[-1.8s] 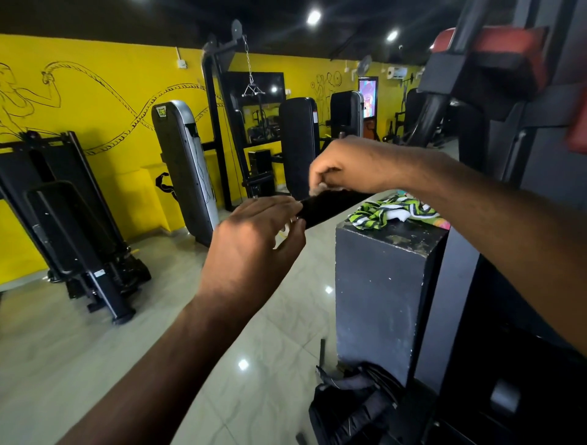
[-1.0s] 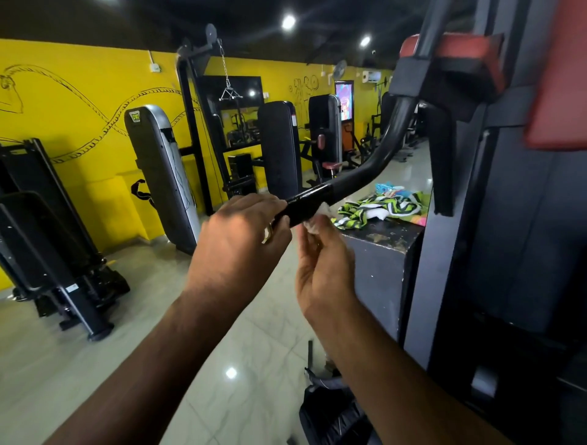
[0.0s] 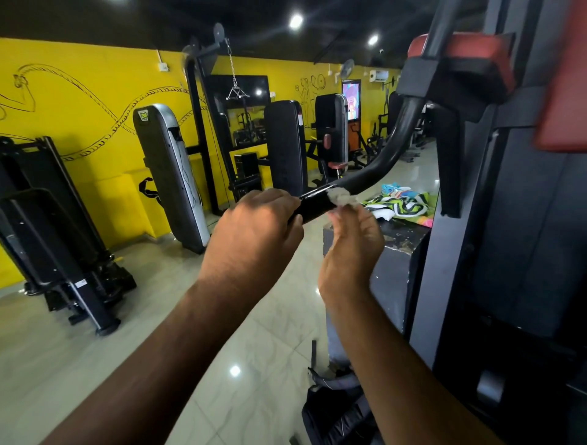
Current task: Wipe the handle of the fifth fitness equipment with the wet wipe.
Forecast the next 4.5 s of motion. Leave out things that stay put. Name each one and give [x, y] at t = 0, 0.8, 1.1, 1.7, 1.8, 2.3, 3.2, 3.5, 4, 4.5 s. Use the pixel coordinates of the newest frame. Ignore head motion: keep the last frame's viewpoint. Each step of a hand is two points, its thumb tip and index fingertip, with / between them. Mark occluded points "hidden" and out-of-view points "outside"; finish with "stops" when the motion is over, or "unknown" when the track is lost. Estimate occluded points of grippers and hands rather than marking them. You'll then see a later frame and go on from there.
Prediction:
crumpled white wet wipe: [342, 197] [329, 176] [332, 176] [322, 182] [314, 185] [338, 174] [351, 204] [364, 191] [358, 170] [354, 158]
left hand: [298, 217]/[298, 205] [302, 216]/[303, 202] [304, 218]/[304, 203] [308, 211]/[308, 204] [309, 209]/[309, 202] [318, 203]/[317, 204] [319, 202]/[317, 201] [320, 202]/[319, 202] [323, 204]/[322, 202] [331, 199]/[329, 197]
right hand: [332, 211]/[334, 204] [331, 175]/[319, 179] [324, 177]/[315, 184] [316, 184]/[308, 192] [319, 180]/[313, 189] [349, 179]/[343, 175] [337, 200]/[341, 194] [354, 199]/[356, 195] [374, 179]/[365, 165] [362, 166]/[347, 160]

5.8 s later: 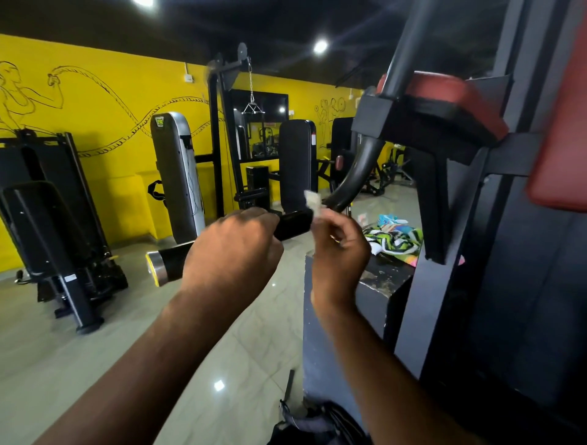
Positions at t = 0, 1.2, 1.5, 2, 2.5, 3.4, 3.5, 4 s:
crumpled white wet wipe: [314, 202] [340, 213] [317, 193] [325, 190] [332, 187] [366, 193] [370, 185] [337, 186]
left hand: [269, 228]/[274, 223] [294, 226]/[290, 220] [291, 233]/[286, 227] [299, 223]/[295, 222] [302, 220]/[299, 215] [309, 213]/[310, 207] stops
right hand: [324, 214]/[325, 207] [330, 222]/[337, 217] [334, 209]/[323, 194] [338, 201]/[326, 187] [345, 209]/[336, 182] [348, 203]/[352, 195] [356, 200]/[361, 194] [353, 193]/[346, 180]

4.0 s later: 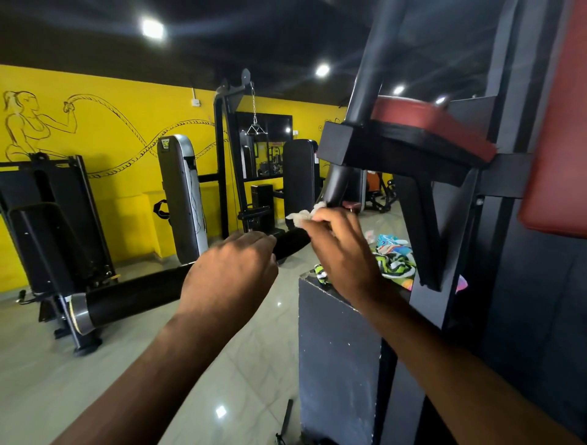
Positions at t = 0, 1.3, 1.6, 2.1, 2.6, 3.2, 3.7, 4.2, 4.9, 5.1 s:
crumpled white wet wipe: [305, 216] [314, 197] [320, 208] [319, 203] [319, 199] [326, 206] [321, 179] [325, 174] [317, 191] [328, 195]
left hand: [273, 250]/[276, 237] [288, 245]/[286, 235] [290, 245]/[287, 235] [300, 241]/[290, 234] [297, 255]/[292, 246] [295, 256]/[290, 249] [296, 249]/[291, 245] [304, 239]/[299, 236] [289, 245]/[296, 241] [300, 237]/[304, 233]
right hand: [323, 223]/[315, 210] [333, 221]/[317, 205] [338, 216]/[329, 204] [321, 227]/[318, 209] [328, 211]/[320, 195] [329, 218]/[328, 209] [336, 202]/[330, 178] [339, 192]/[328, 177] [336, 202]/[328, 188] [361, 202]/[350, 193]

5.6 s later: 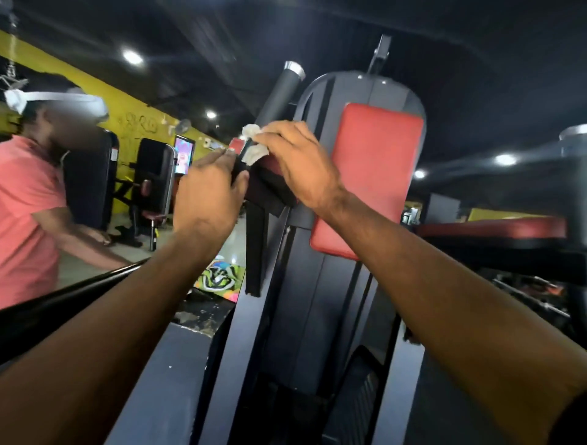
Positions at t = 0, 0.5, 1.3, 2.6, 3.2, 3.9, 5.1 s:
crumpled white wet wipe: [253, 145] [236, 150] [262, 146] [244, 156] [245, 143] [274, 141] [256, 123]
right hand: [278, 156]/[260, 136] [257, 160]/[243, 151] [267, 158]/[265, 147] [255, 141]/[244, 143] [258, 141]/[242, 130] [265, 150]/[260, 138] [269, 131]/[261, 122]

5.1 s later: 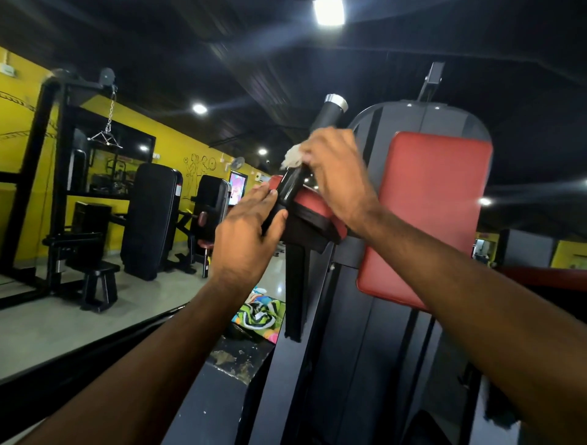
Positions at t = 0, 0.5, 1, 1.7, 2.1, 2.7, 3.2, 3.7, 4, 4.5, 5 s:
crumpled white wet wipe: [293, 157] [296, 145] [304, 130] [341, 130] [341, 118] [322, 130] [327, 152] [332, 204] [510, 235] outside outside
left hand: [283, 211]/[271, 190] [281, 213]/[271, 190] [281, 213]/[272, 191] [282, 212]/[272, 191] [283, 211]/[273, 187] [280, 214]/[272, 189] [279, 214]/[272, 188] [302, 232]/[307, 209] [418, 283]/[425, 261] outside outside
right hand: [307, 165]/[298, 156] [311, 147]/[301, 142] [319, 150]/[309, 129] [329, 136]/[322, 125] [338, 127]/[332, 128] [339, 137]/[330, 128] [311, 169]/[297, 155] [333, 211]/[328, 204] [530, 254]/[532, 249] outside outside

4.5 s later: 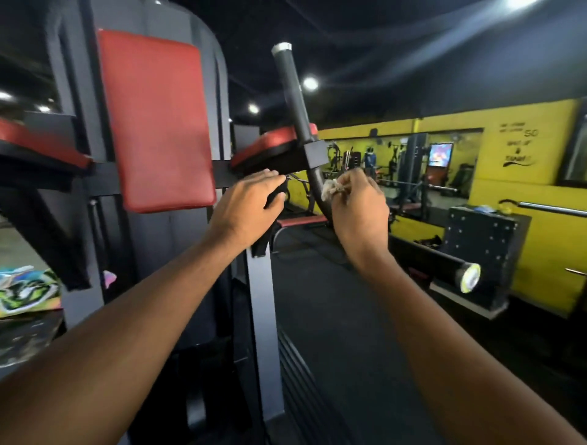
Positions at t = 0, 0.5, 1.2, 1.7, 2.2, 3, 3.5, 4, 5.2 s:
crumpled white wet wipe: [331, 189] [326, 190] [310, 189] [311, 188] [317, 177] [316, 206] [333, 186] [332, 179] hidden
left hand: [281, 193]/[281, 171] [297, 177]/[296, 149] [305, 168]/[304, 145] [303, 167]/[304, 145] [302, 166]/[304, 145] [301, 167]/[303, 146] [302, 168]/[304, 147] [302, 166]/[304, 146] [310, 176]/[305, 148]
right hand: [345, 194]/[342, 183] [334, 195]/[332, 180] [322, 209]/[316, 190] [320, 192]/[322, 179] [323, 186]/[321, 182] [325, 216]/[323, 203] [330, 194]/[326, 188] [331, 184]/[322, 187] [320, 222]/[324, 223]

